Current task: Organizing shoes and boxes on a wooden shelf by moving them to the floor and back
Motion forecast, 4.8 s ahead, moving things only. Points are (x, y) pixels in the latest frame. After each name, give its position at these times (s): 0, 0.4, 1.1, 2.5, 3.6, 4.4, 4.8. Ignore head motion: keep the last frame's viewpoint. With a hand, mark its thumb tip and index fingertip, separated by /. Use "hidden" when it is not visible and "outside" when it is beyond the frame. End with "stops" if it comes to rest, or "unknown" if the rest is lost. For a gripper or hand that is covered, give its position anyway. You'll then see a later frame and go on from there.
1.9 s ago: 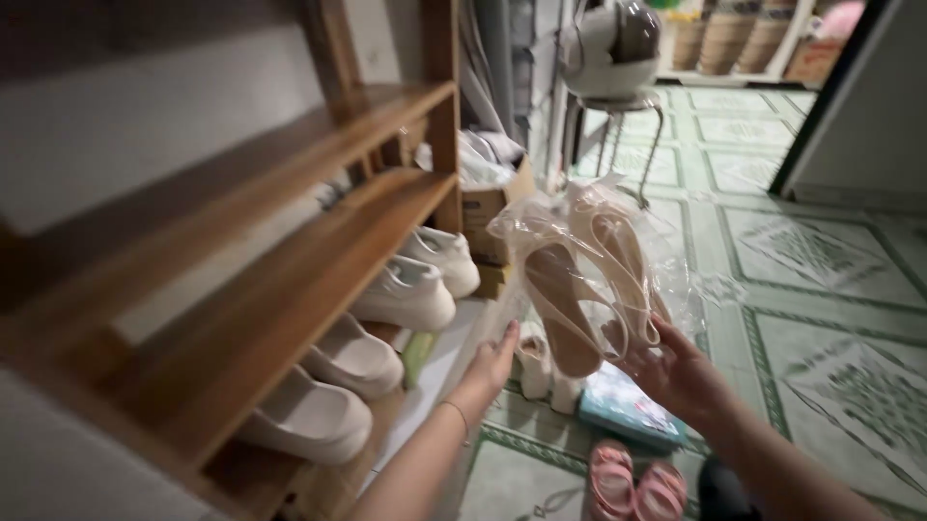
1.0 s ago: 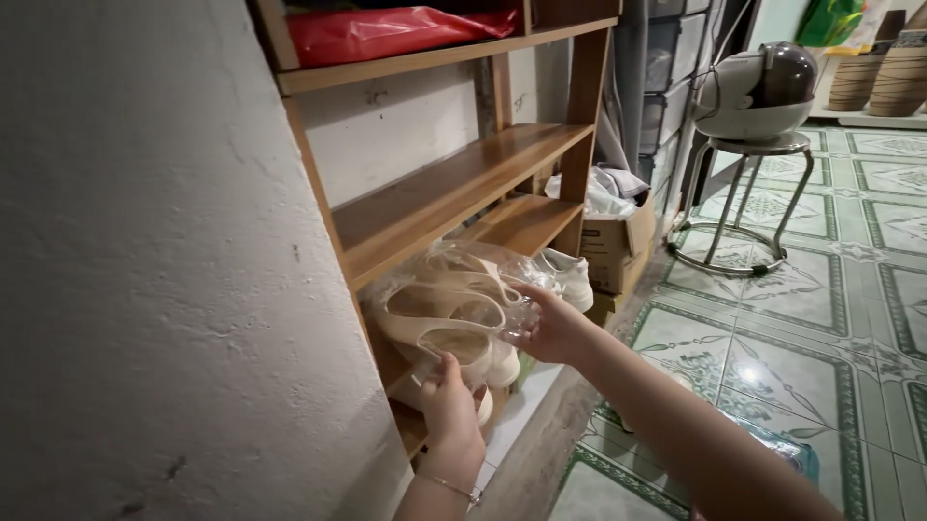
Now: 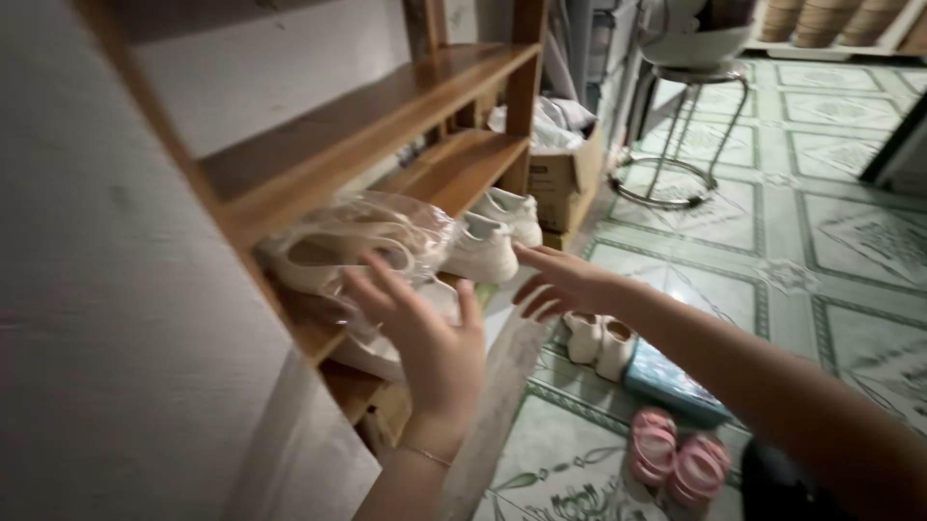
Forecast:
teal shoe box: (674, 384) (674, 384) (674, 384) (696, 364) (693, 370) (743, 301) (753, 300)
left hand: (462, 290)/(366, 251) (618, 383)/(598, 308) (622, 407)/(618, 361) (539, 355)/(527, 318) (514, 384)/(504, 349) (627, 316)/(575, 325) (674, 301)/(627, 306)
right hand: (509, 244)/(521, 253) (691, 342)/(687, 350) (828, 509)/(813, 515) (741, 396)/(756, 396) (722, 424)/(729, 439) (804, 329)/(796, 343) (810, 330)/(788, 337)

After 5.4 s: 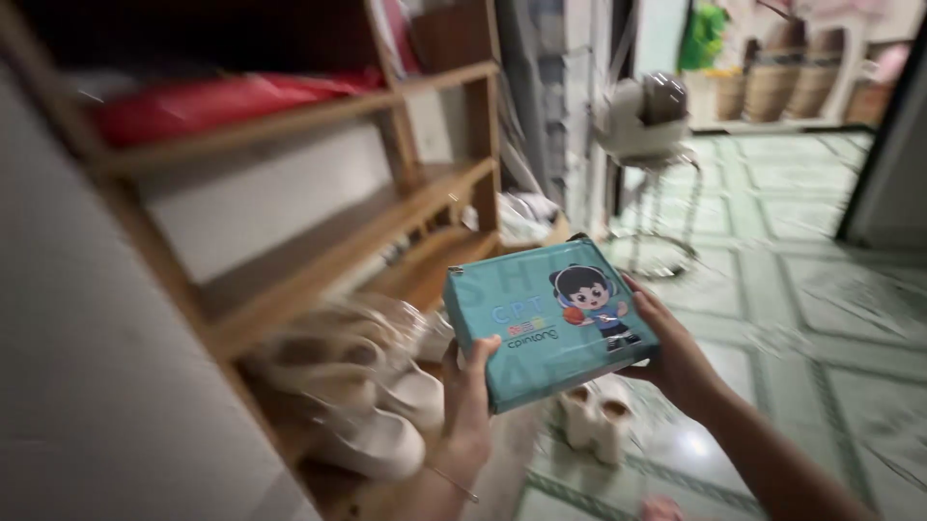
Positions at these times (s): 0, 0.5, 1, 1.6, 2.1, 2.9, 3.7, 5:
teal shoe box: (547, 318) (371, 238) (287, 239) (277, 235) (273, 231) (260, 230) stops
pair of white block-heel shoes: (595, 420) (595, 420) (595, 420) (595, 420) (595, 420) (595, 420) (592, 404) (582, 328)
left hand: (491, 339)/(486, 323) (340, 265)/(253, 264) (259, 262)/(196, 259) (243, 261)/(173, 264) (220, 286)/(223, 280) (440, 270)/(433, 256) (526, 410)/(521, 404) (545, 336)/(531, 334)
right hand: (637, 295)/(618, 276) (450, 173)/(447, 195) (343, 189)/(370, 185) (339, 219)/(354, 192) (337, 243)/(334, 238) (503, 259)/(495, 261) (585, 433)/(587, 396) (582, 319)/(591, 298)

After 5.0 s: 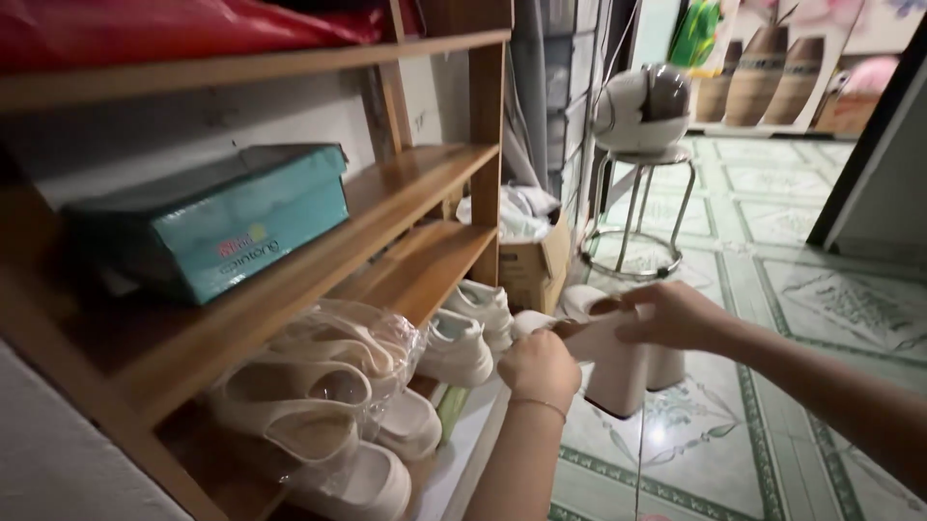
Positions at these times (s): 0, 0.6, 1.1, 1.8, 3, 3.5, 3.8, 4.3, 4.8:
pair of white block-heel shoes: (605, 347) (419, 258) (415, 253) (434, 242) (430, 256) stops
pair of pink children's sandals: outside outside outside outside outside outside outside outside (623, 318)
left hand: (566, 358)/(547, 353) (477, 297)/(419, 294) (438, 289)/(411, 297) (450, 291)/(410, 275) (603, 483)/(589, 418) (631, 501)/(623, 458) (621, 503)/(610, 469) (607, 467)/(592, 430) (623, 273)/(578, 229)
right hand: (610, 339)/(617, 313) (442, 252)/(449, 231) (423, 230)/(441, 197) (452, 256)/(460, 215) outside outside outside outside (621, 298)/(607, 321)

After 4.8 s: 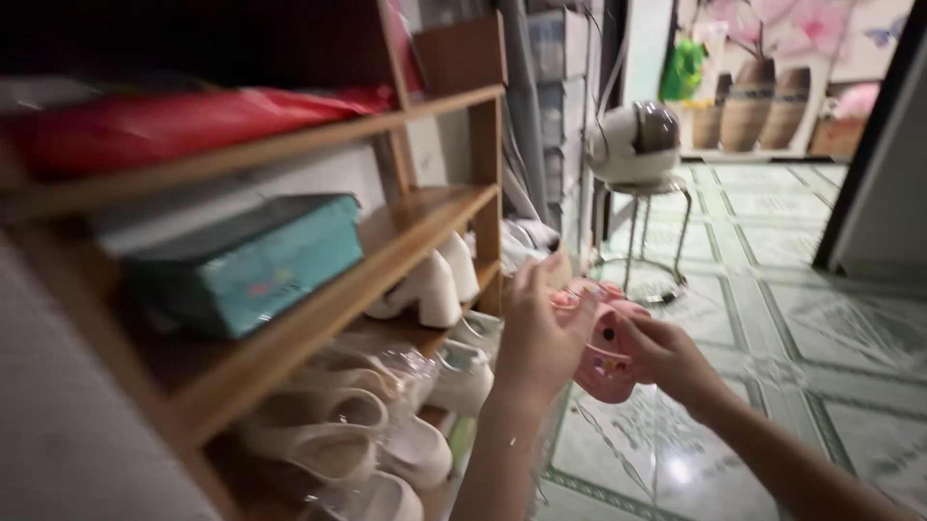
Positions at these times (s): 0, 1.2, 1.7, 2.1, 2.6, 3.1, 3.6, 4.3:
pair of pink children's sandals: (605, 340) (255, 234) (253, 221) (259, 217) (254, 197) stops
left hand: (600, 300)/(561, 261) (246, 301)/(198, 276) (261, 294)/(212, 268) (275, 296)/(205, 250) (246, 277)/(199, 241) (555, 291)/(550, 274) (709, 486)/(709, 481) (694, 499)/(696, 497)
right hand: (605, 322)/(594, 344) (263, 194)/(277, 197) (284, 185)/(311, 173) (283, 207)/(319, 180) (288, 216)/(355, 173) (598, 324)/(596, 329) outside outside

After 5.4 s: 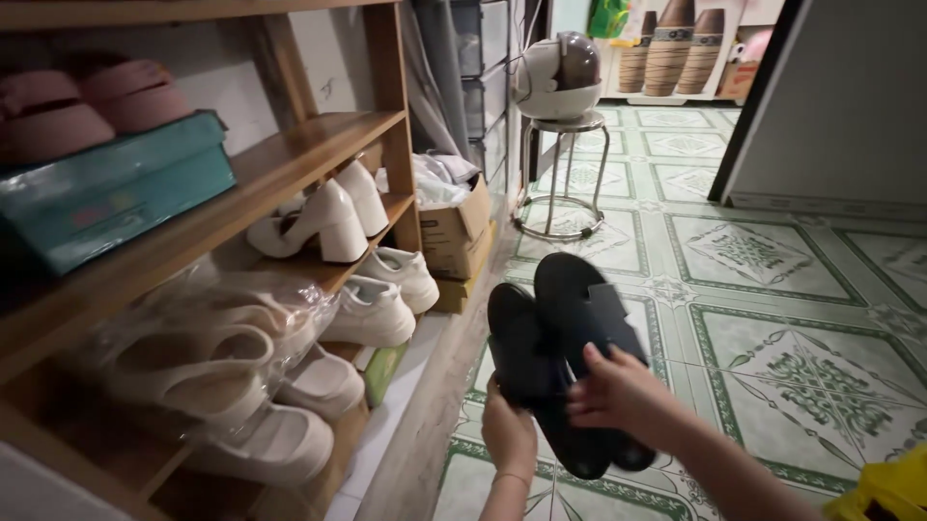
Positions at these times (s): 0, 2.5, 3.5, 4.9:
pair of black slides: (568, 362) (463, 362) (437, 222) (261, 117)
left hand: (516, 404)/(500, 372) (501, 485)/(476, 454) (487, 233)/(425, 231) (336, 174)/(328, 177)
right hand: (586, 345)/(596, 361) (499, 442)/(498, 369) (495, 288)/(489, 222) (294, 130)/(286, 94)

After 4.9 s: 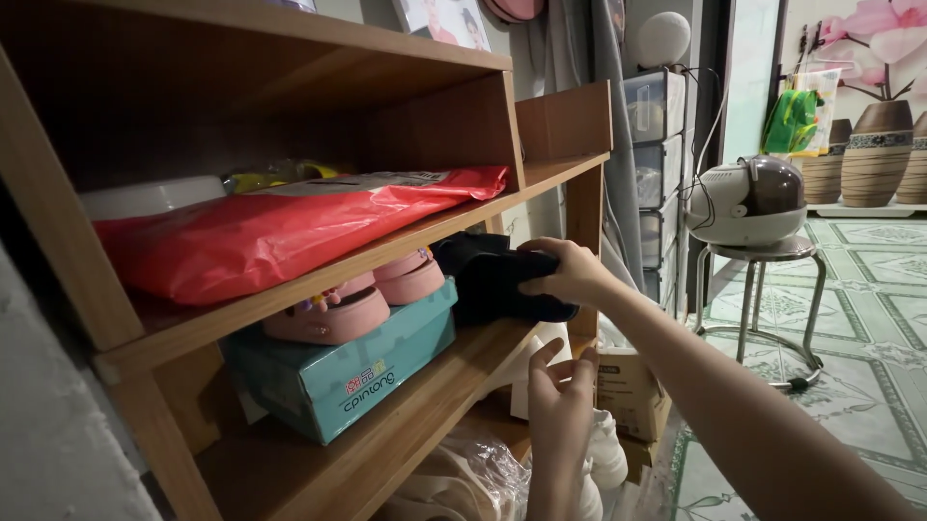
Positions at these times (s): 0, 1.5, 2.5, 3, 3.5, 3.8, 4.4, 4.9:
pair of black slides: (500, 279) hidden (536, 299) (536, 299) (536, 299) (536, 299) hidden hidden
left hand: (585, 350)/(563, 343) outside outside outside outside outside outside outside
right hand: (526, 290)/(516, 253) outside outside outside outside outside outside outside

